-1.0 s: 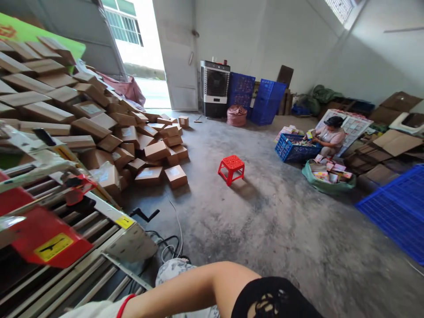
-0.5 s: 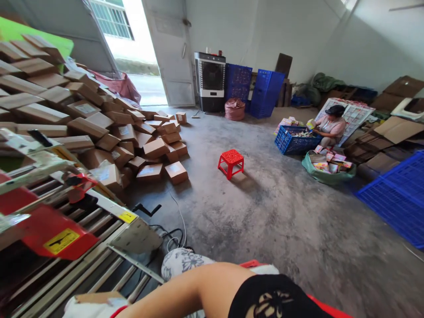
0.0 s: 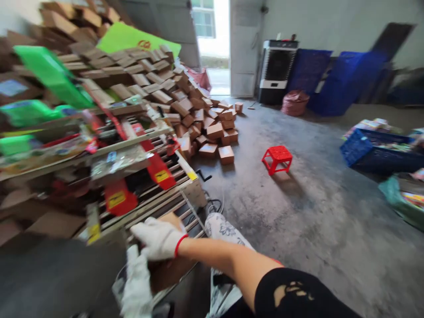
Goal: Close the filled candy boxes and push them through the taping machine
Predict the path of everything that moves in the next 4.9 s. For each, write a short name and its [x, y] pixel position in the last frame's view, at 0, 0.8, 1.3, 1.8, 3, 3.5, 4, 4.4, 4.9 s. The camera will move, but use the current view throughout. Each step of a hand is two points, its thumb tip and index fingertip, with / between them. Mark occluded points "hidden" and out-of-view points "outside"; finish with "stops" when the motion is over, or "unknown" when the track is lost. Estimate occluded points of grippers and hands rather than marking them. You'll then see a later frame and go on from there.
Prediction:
cardboard candy box: [166, 252] [165, 251] [150, 208] hidden hidden hidden hidden hidden hidden
cardboard candy box: hidden hidden hidden hidden hidden [163, 250] [170, 259] [162, 254] [160, 262]
left hand: [149, 251]/[145, 236] [177, 250]/[165, 239] unknown
right hand: [129, 257]/[131, 242] [161, 228]/[164, 208] [157, 226]/[144, 211] outside/[147, 317] unknown

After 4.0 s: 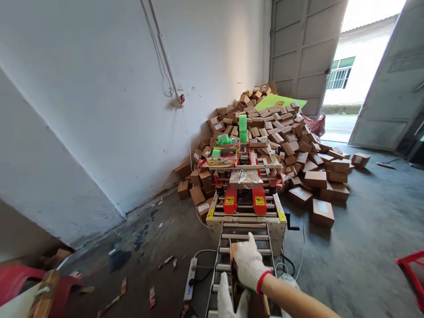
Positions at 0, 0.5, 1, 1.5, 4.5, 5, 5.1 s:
cardboard candy box: [246, 281] [244, 270] [239, 275] [244, 265] hidden hidden hidden
cardboard candy box: outside outside outside outside [257, 281] [252, 284] [248, 280]
left hand: [244, 291]/[220, 266] [245, 290]/[227, 267] [234, 272]/[227, 260] [248, 282]/[238, 258] [240, 302]/[236, 286] [246, 295]/[249, 269] [242, 289]/[246, 263]
right hand: [239, 266]/[239, 263] [238, 279]/[243, 249] [230, 291]/[230, 270] [235, 279]/[234, 259] unknown

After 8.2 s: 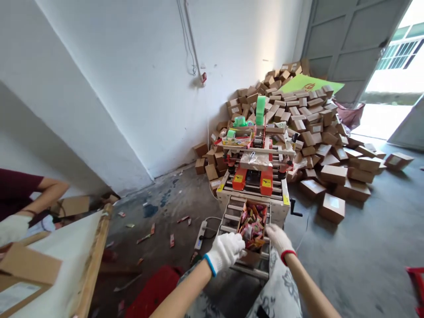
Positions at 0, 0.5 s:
left hand: [244, 253]/[239, 250] [240, 239]/[231, 217]
right hand: [266, 215]/[268, 211] [244, 218]/[249, 223]

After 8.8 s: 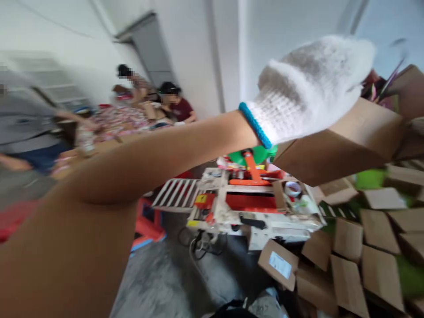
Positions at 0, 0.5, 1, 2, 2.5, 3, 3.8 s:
cardboard candy box: hidden [130, 227] [151, 198] [178, 171] [186, 169] [185, 172] [203, 174]

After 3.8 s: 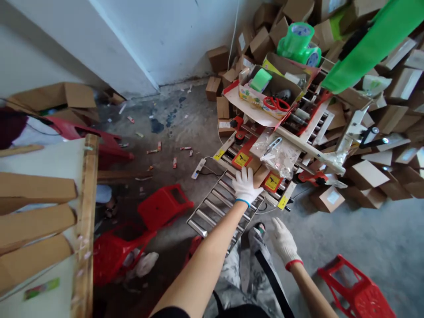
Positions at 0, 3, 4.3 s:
cardboard candy box: [33, 263] [204, 246] [209, 232]
left hand: [262, 188]/[250, 168] [191, 248]/[178, 250] [212, 229]/[220, 220]
right hand: [270, 229]/[271, 220] [236, 231]/[235, 223] [213, 238]/[210, 234]

